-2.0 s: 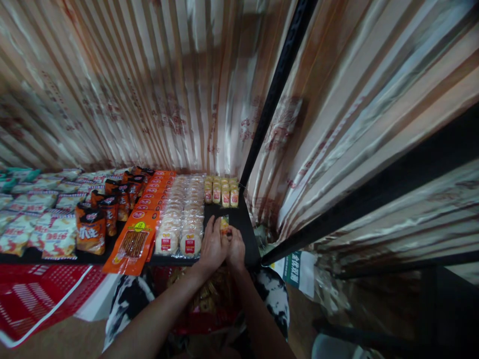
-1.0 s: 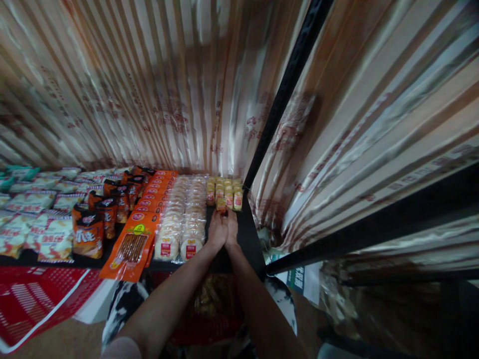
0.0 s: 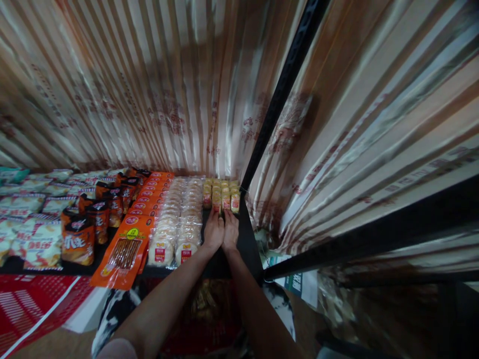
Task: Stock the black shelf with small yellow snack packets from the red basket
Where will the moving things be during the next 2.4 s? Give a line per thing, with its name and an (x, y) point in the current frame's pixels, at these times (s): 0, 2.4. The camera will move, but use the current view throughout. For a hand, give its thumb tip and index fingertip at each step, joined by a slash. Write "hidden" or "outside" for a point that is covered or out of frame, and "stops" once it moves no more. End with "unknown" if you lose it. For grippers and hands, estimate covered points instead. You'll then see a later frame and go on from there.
left hand: (219, 220)/(222, 212) (231, 267)/(237, 252)

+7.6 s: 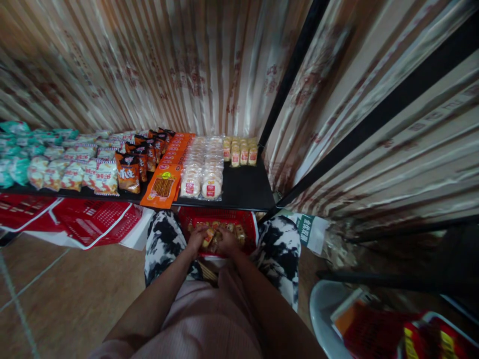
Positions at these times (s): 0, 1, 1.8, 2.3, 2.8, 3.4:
small yellow snack packet: (209, 237) (220, 233) (229, 220) (235, 205) (238, 192) (237, 185)
left hand: (207, 236)/(210, 228) (219, 236)/(219, 226) (224, 222)/(226, 216) (229, 212)/(229, 204) (234, 200)/(235, 194) (236, 189)/(237, 185)
right hand: (220, 239)/(213, 230) (226, 231)/(227, 227) (230, 225)/(232, 217) (237, 208)/(241, 202) (241, 195)/(242, 189) (240, 192)/(243, 181)

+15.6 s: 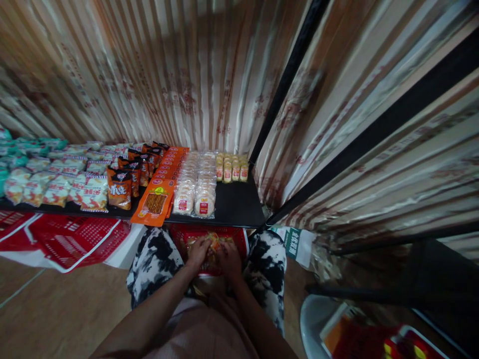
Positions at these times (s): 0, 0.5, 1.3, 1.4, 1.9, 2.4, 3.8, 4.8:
small yellow snack packet: (215, 244) (219, 239) (235, 229) (237, 226) (238, 216) (237, 211) (247, 185) (250, 174)
left hand: (212, 237)/(211, 244) (218, 237)/(217, 242) (229, 228)/(231, 227) (230, 225)/(232, 223) (231, 222)/(233, 215) (232, 219)/(233, 212) (246, 186)/(243, 179) (248, 171)/(247, 170)
right hand: (219, 248)/(217, 245) (217, 250)/(222, 239) (233, 237)/(236, 230) (234, 234)/(238, 226) (236, 224)/(239, 215) (235, 220)/(238, 210) unknown

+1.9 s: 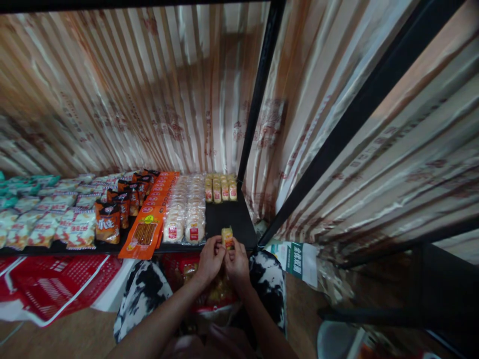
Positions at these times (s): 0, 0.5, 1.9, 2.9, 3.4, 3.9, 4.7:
small yellow snack packet: (228, 239) (226, 234) (234, 205) (238, 193) (236, 190) (238, 190) (243, 173)
left hand: (221, 247)/(222, 239) (222, 243)/(223, 235) (233, 207)/(231, 199) (235, 191)/(235, 189) (234, 188)/(236, 183) (236, 184)/(237, 179) (243, 173)/(246, 168)

